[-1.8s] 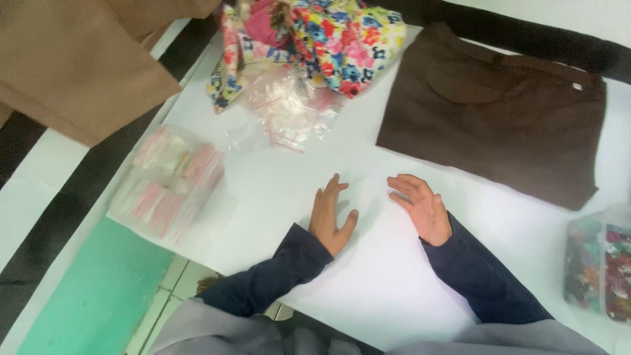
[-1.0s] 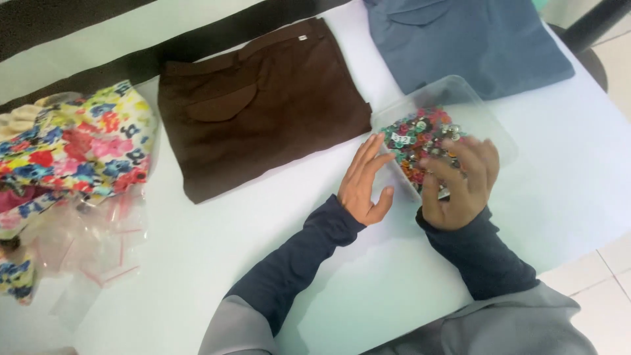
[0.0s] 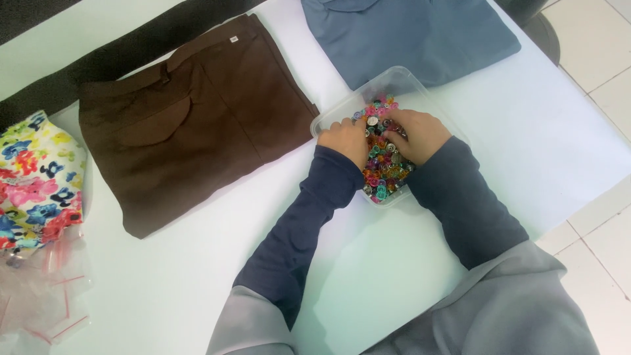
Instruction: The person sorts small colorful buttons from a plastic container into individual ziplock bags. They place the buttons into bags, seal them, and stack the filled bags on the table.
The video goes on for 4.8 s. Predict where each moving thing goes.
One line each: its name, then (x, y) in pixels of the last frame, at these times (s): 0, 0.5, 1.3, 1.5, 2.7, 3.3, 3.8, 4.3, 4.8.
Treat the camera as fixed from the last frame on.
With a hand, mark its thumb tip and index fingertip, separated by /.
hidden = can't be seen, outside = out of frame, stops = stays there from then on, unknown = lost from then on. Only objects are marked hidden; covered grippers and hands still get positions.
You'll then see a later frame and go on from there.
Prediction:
small pink button: hidden hidden hidden hidden (371, 120) (277, 225) (276, 215) stops
left hand: (358, 139)/(356, 135) (367, 135)/(363, 113) (365, 144)/(362, 138) (366, 143)/(363, 137) (371, 125)/(368, 115) (277, 226)/(274, 228) (272, 219)/(268, 214) (271, 220)/(257, 206) (356, 181)/(353, 159)
right hand: (387, 131)/(386, 117) (389, 119)/(376, 103) (385, 144)/(381, 128) (386, 145)/(382, 132) (379, 123)/(372, 115) (295, 244)/(282, 233) (284, 223)/(274, 206) (282, 210)/(272, 197) (366, 153)/(357, 127)

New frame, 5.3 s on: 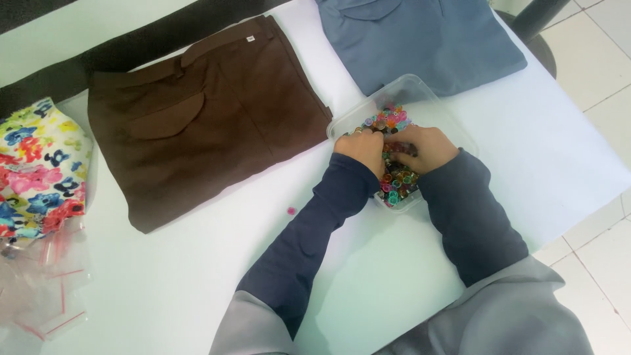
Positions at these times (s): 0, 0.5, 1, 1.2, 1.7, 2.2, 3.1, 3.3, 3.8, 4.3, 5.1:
small pink button: hidden hidden hidden hidden (373, 137) (300, 212) (266, 212) stops
left hand: (376, 157)/(372, 153) (381, 144)/(383, 125) (382, 141)/(384, 135) (383, 139)/(383, 127) (365, 151)/(373, 139) (295, 211)/(297, 212) (262, 215)/(264, 211) (263, 215)/(263, 207) (258, 218)/(254, 205) (370, 162)/(369, 163) (369, 146)/(375, 123)
right hand: (388, 156)/(384, 139) (398, 125)/(384, 118) (405, 118)/(388, 120) (402, 124)/(387, 114) (370, 151)/(386, 129) (336, 234)/(340, 227) (276, 212)/(271, 202) (279, 212)/(271, 200) (289, 228)/(282, 220) (384, 174)/(381, 140) (397, 115)/(391, 124)

